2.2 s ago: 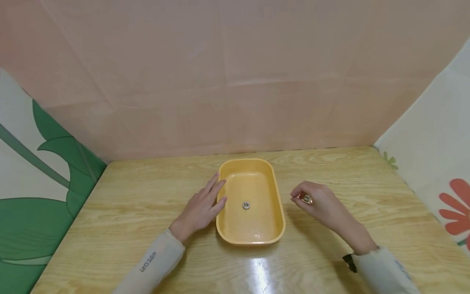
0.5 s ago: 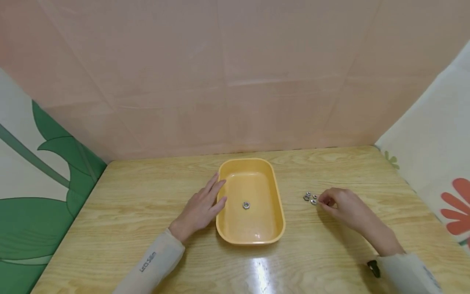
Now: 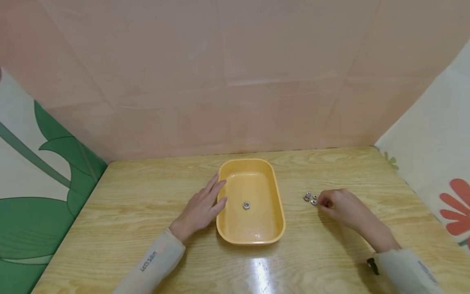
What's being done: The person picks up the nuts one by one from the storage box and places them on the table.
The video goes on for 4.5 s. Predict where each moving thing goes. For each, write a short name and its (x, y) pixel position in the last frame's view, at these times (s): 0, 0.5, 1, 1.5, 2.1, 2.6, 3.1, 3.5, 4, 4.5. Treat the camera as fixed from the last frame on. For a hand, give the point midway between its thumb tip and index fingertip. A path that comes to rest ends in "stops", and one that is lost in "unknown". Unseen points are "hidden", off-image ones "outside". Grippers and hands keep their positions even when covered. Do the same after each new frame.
right hand: (327, 207) (326, 209) (324, 209) (310, 201) (296, 197) (286, 197) (276, 198) (271, 200) (264, 202) (260, 204)

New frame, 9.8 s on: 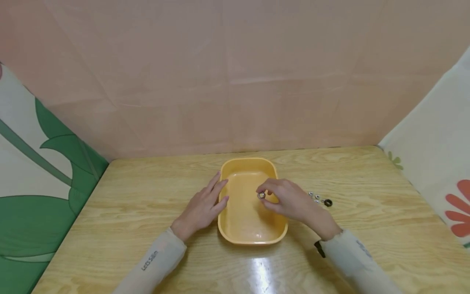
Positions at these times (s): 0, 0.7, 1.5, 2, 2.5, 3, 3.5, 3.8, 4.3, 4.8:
large silver hex nut: (261, 195) (275, 190) (289, 187) (296, 188) (305, 188) (314, 189) (322, 189) (324, 190) stops
right hand: (268, 197) (282, 193) (295, 190) (303, 190) (312, 190) (321, 190) (327, 191) (328, 191) stops

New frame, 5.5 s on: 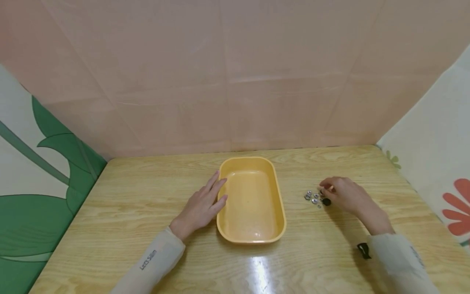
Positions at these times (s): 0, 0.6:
right hand: (328, 189) (315, 185)

